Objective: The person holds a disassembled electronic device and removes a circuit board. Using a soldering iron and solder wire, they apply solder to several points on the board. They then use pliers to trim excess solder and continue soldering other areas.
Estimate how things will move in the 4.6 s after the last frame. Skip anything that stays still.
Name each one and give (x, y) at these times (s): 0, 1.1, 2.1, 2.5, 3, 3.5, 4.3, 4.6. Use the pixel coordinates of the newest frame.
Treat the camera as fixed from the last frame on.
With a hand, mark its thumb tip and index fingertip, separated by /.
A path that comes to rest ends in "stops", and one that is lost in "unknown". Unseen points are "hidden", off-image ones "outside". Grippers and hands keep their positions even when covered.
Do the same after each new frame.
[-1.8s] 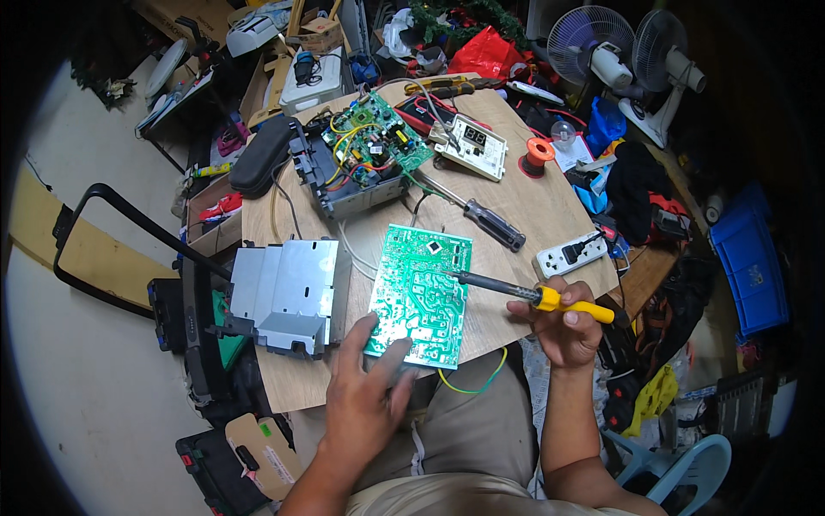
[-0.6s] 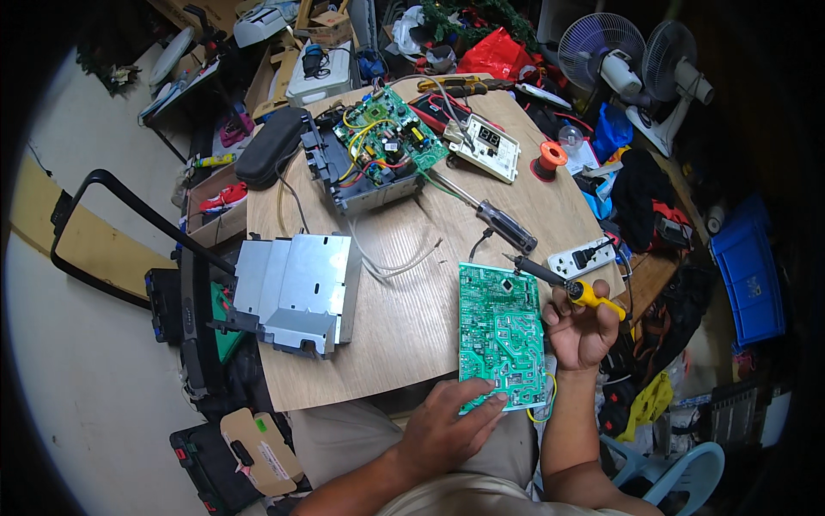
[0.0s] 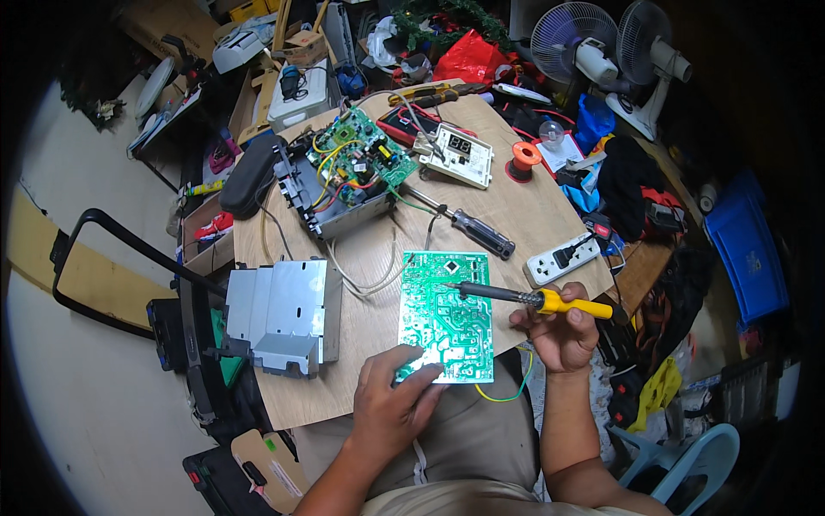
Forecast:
yellow-handled soldering iron: (543, 301) (521, 313) (526, 290) (540, 281) (538, 291) stops
red spool of solder wire: (522, 161) (528, 157) (354, 327) (350, 323) (347, 320) hidden hidden hidden
left hand: (441, 388)/(438, 368) (524, 180)/(513, 147) (397, 321)/(360, 304) (394, 341)/(408, 322) (408, 327)/(416, 301) (398, 311)/(401, 295) (392, 321)/(397, 305) (391, 320)/(397, 305)
right hand: (574, 318)/(565, 297) (546, 326)/(535, 306) (544, 297)/(539, 280) (559, 287)/(554, 272) (558, 286)/(551, 276) (569, 286)/(562, 275) stops

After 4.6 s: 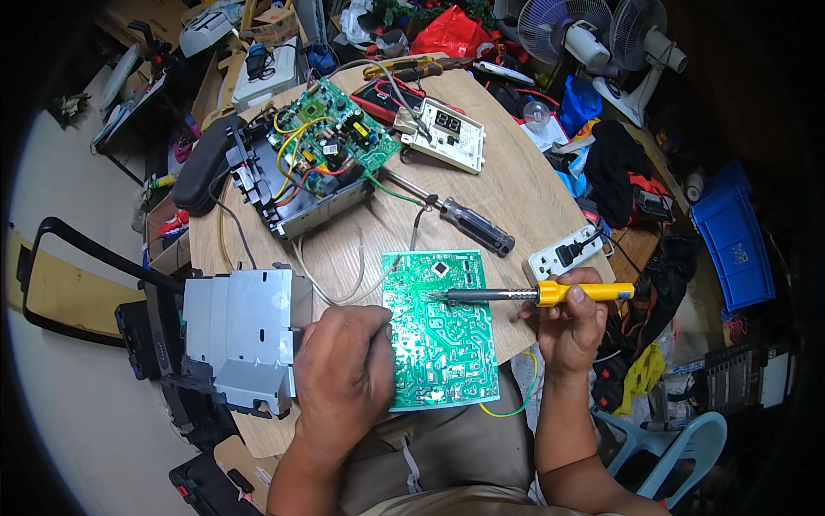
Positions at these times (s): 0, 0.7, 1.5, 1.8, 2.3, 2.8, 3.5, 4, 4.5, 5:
green and white circuit board: (438, 330) (438, 330) (449, 324) (493, 303) (518, 306) (504, 300) (492, 297) (465, 312) (433, 314) (441, 322)
yellow-handled soldering iron: (545, 294) (538, 290) (546, 279) (584, 268) (596, 260) (591, 263) (591, 284) (582, 296) (560, 301) (554, 296)
left hand: (375, 333)/(381, 317) (379, 348)/(387, 330) (425, 400)/(413, 378) (488, 396)/(500, 396) (556, 402)/(556, 398) (557, 395)/(562, 389) (527, 397)/(539, 389) (482, 413)/(493, 414) (405, 393)/(393, 407) (377, 404)/(368, 386)
right hand: (574, 290)/(565, 278) (567, 287)/(559, 275) (575, 285)/(566, 267) (612, 280)/(601, 263) (621, 271)/(610, 261) (617, 274)/(605, 260) (622, 288)/(609, 276) (608, 298)/(599, 287) (589, 302)/(578, 286) (581, 294)/(573, 280)

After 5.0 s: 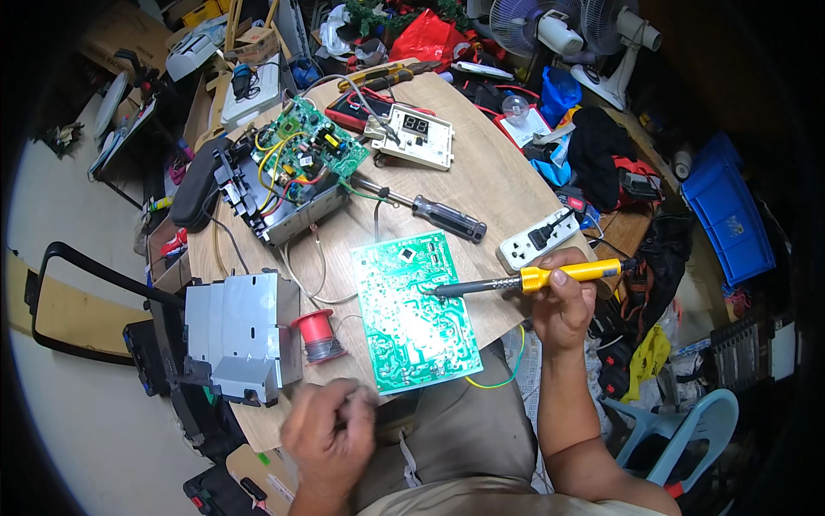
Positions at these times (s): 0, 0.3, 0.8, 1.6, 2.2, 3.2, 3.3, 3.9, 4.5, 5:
left hand: (363, 392)/(351, 373) (339, 344)/(345, 309) (364, 302)/(360, 293) (374, 325)/(374, 302) (379, 318)/(379, 299) (393, 306)/(393, 294) (397, 302)/(395, 292) stops
right hand: (556, 275)/(549, 262) (555, 273)/(548, 260) (559, 266)/(549, 254) (557, 274)/(541, 257) (561, 291)/(544, 269) (554, 266)/(550, 266) (555, 264)/(550, 267) (555, 268)/(550, 270) (550, 275)/(546, 270) (549, 279)/(545, 268)

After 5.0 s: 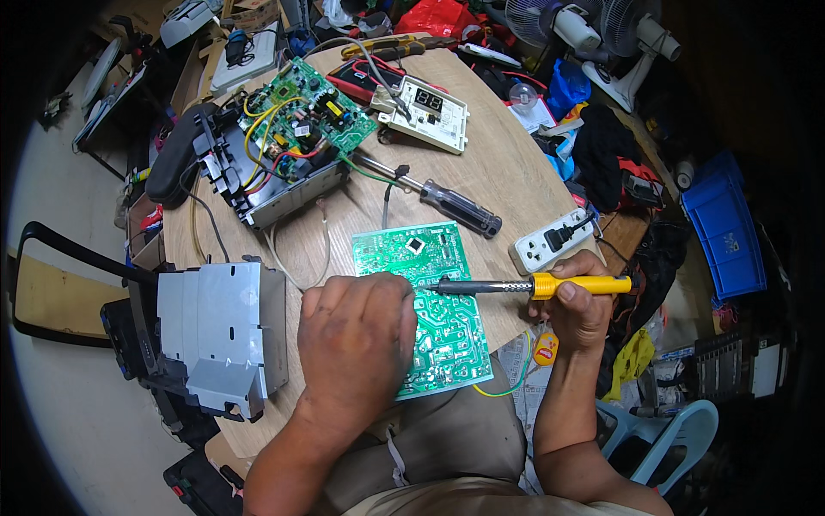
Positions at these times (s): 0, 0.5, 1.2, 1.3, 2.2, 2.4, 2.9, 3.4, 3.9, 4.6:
yellow-handled soldering iron: (540, 286) (540, 285) (545, 298) (545, 297) (545, 316) (545, 321) (534, 333) (533, 326) (538, 308) (539, 281)
left hand: (402, 305)/(401, 293) (403, 308)/(403, 299) (403, 307)/(403, 299) (402, 307)/(404, 299) (399, 311)/(405, 300) (399, 311)/(407, 301) (392, 311)/(396, 298) (366, 288)/(366, 275) (385, 302)/(385, 288) (391, 310)/(394, 298)
right hand: (564, 285)/(558, 272) (566, 288)/(556, 267) (565, 315)/(562, 292) (565, 317)/(563, 293) (568, 353)/(563, 327) (563, 358)/(560, 336) (550, 368)/(544, 355) (541, 362)/(527, 343) (560, 340)/(552, 320) (561, 289)/(548, 265)

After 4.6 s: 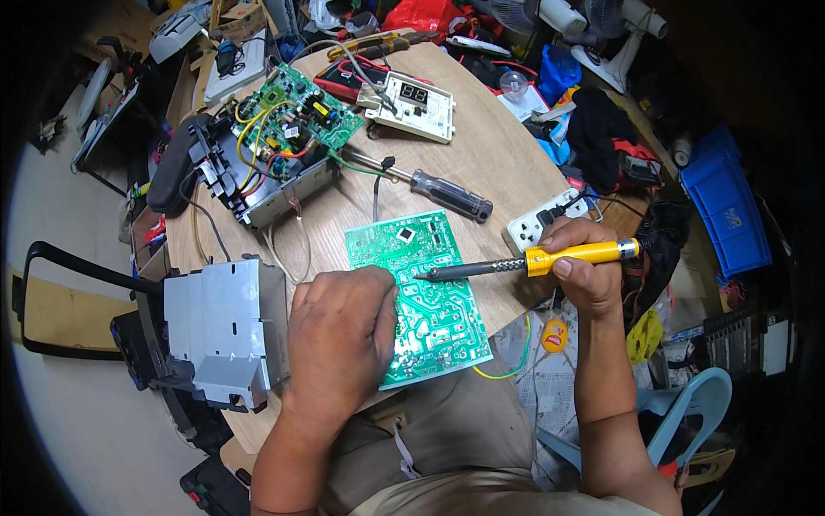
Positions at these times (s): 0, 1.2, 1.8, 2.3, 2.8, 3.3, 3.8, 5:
yellow-handled soldering iron: (535, 262) (518, 217) (498, 191) (499, 192) (503, 200) (528, 272) (533, 307) hidden
right hand: (557, 268)/(543, 245) (545, 203)/(520, 196) (521, 174)/(493, 166) (522, 176)/(495, 168) (535, 194)/(502, 175) (569, 299)/(542, 266) (561, 334)/(546, 312) unknown

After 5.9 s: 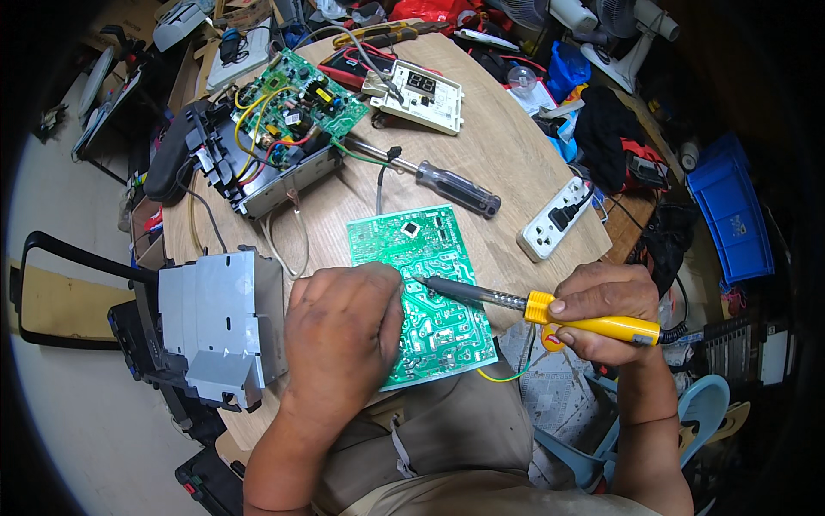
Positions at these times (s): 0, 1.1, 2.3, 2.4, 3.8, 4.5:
green and white circuit board: (421, 297) (421, 297) (421, 297) (427, 298) (455, 280) (464, 239)
yellow-handled soldering iron: (538, 307) (545, 307) (520, 294) (520, 293) (524, 238) (535, 218)
left hand: (390, 297)/(394, 283) (397, 296)/(403, 280) (387, 366)/(372, 327) (397, 363)/(383, 322) (502, 346)/(439, 256) (522, 319)/(424, 248)
right hand: (567, 336)/(551, 312) (569, 335)/(561, 303) (546, 326)/(539, 287) (543, 327)/(539, 286) (560, 261)/(541, 235) (572, 241)/(549, 221)

